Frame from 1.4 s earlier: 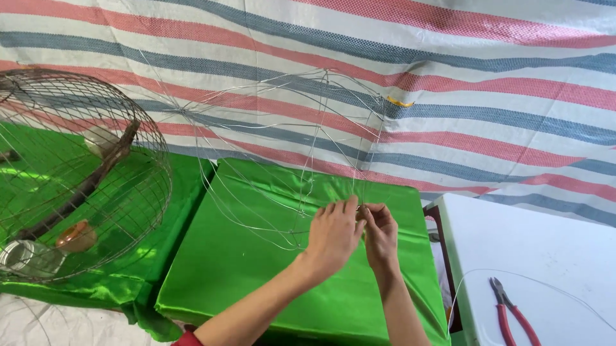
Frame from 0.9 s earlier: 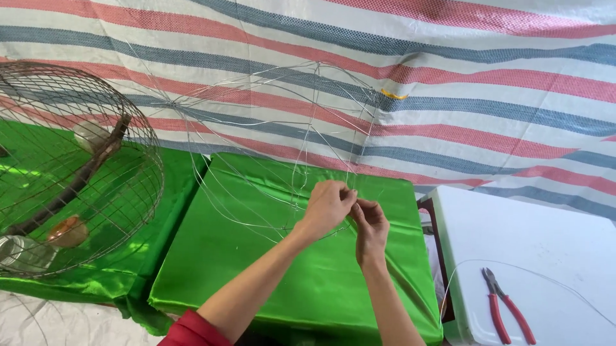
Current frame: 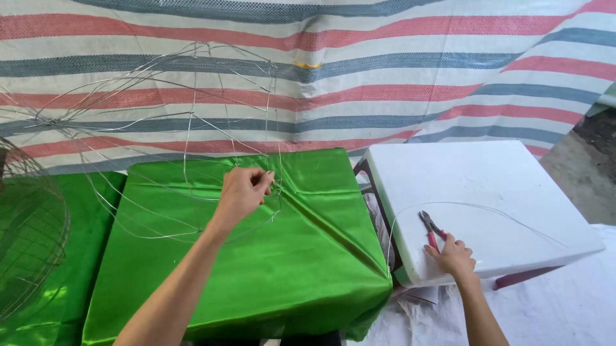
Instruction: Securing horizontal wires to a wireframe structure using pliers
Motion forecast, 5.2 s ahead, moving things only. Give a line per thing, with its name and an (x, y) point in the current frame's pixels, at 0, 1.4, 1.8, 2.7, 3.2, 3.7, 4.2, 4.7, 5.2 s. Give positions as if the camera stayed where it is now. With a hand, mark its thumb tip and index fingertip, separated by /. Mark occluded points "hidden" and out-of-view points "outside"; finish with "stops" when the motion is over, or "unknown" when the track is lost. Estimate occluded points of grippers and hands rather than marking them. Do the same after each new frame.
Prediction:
red-handled pliers: (435, 233) (290, 205) (289, 209) (294, 201) (293, 199) (292, 193) stops
silver wireframe structure: (173, 142) (181, 151) (185, 149) (180, 149) (182, 147) stops
left hand: (271, 179)/(271, 193) (273, 178)/(277, 187) (278, 174)/(280, 185) (275, 171)/(277, 181) (276, 170)/(279, 180) stops
right hand: (424, 244)/(448, 236) (312, 209)/(299, 209) (307, 221)/(302, 211) (301, 219)/(306, 194) (299, 218)/(305, 192) (298, 213)/(306, 187) (302, 212)/(305, 191) (298, 212)/(304, 188) (300, 216)/(308, 186)

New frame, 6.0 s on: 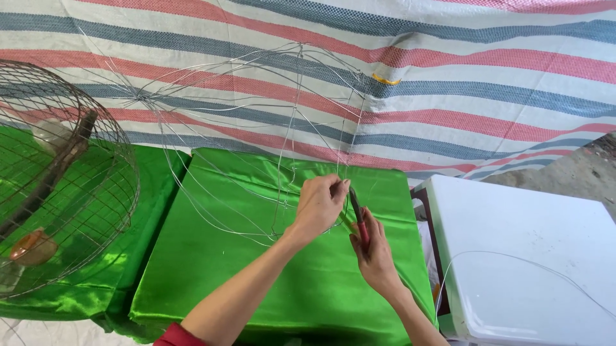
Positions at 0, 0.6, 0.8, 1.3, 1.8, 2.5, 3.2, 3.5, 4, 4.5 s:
red-handled pliers: (360, 220) (359, 220) (361, 218) (363, 213) (368, 213) (372, 239) (358, 252) (349, 249) (346, 243) (347, 241)
left hand: (347, 186)/(346, 198) (345, 184)/(345, 197) (347, 182)/(346, 195) (347, 179)/(348, 191) (348, 178)/(347, 190) (346, 178)/(344, 197) (348, 182)/(335, 201) (348, 183)/(333, 202) (350, 187)/(332, 202) (348, 187)/(336, 204)
right hand: (353, 237)/(364, 208) (351, 241)/(358, 236) (357, 239)/(358, 229) (363, 234)/(370, 218) (371, 234)/(387, 206) (368, 256)/(367, 234) (364, 255)/(340, 239) (353, 255)/(331, 238) (353, 248)/(331, 229) (351, 248)/(336, 222)

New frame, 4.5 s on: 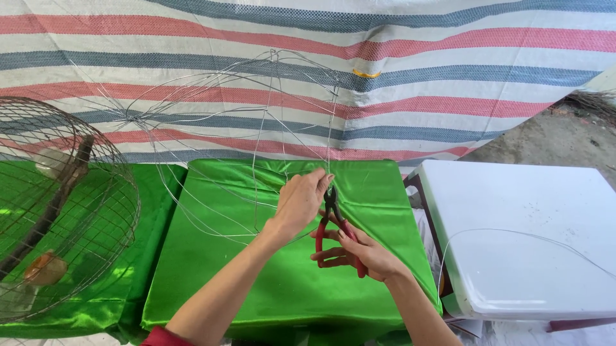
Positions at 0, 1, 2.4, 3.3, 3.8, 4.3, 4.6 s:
red-handled pliers: (335, 227) (336, 224) (336, 227) (357, 208) (348, 191) (342, 201) (339, 209)
silver wireframe structure: (237, 146) (236, 146) (238, 148) (238, 154) (238, 156) (233, 160) (235, 164)
left hand: (331, 176)/(323, 194) (327, 174)/(322, 194) (328, 181)/(318, 200) (321, 183)/(313, 211) (324, 189)/(315, 218) (321, 220)/(313, 230) (313, 227)/(316, 228)
right hand: (339, 232)/(324, 211) (331, 230)/(326, 213) (327, 230)/(320, 226) (360, 223)/(347, 196) (328, 209)/(333, 204) (319, 214)/(318, 210) (317, 212)/(319, 211)

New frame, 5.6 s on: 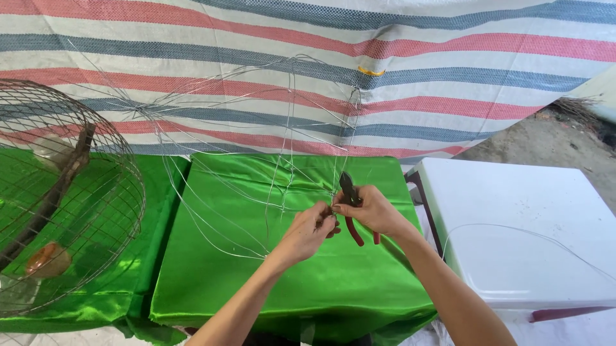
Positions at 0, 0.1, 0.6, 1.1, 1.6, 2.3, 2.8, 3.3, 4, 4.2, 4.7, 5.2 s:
red-handled pliers: (354, 205) (354, 204) (369, 211) (370, 207) (377, 230) (373, 237) (373, 241) (378, 208) (362, 211) (360, 211) (355, 210) (354, 210)
left hand: (336, 219)/(337, 224) (337, 218)/(338, 223) (338, 212)/(340, 218) (340, 205)/(340, 210) (341, 204)/(341, 210) (339, 209)/(339, 214) (337, 210)/(337, 215) (336, 210)/(335, 215) (336, 210)/(336, 217) (336, 211)/(336, 218) (337, 212)/(336, 224) (333, 210)/(332, 224)
right hand: (331, 208)/(333, 206) (332, 207)/(333, 204) (368, 217)/(355, 199) (375, 224)/(376, 204) (365, 238)/(372, 219) (381, 259)/(376, 231) (387, 251)/(380, 234) (391, 222)/(366, 194) (367, 216)/(345, 194) (366, 217)/(344, 193) (363, 214)/(343, 188) (368, 218)/(343, 197)

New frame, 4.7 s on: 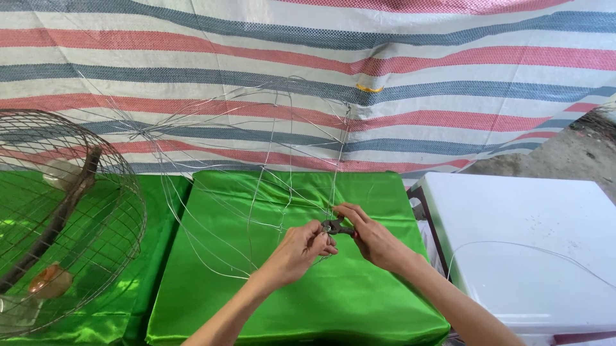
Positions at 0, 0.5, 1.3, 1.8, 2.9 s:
right hand: (357, 235)/(336, 209) (362, 239)/(336, 218) (361, 239)/(339, 222) (363, 241)/(338, 223) (361, 234)/(334, 219)

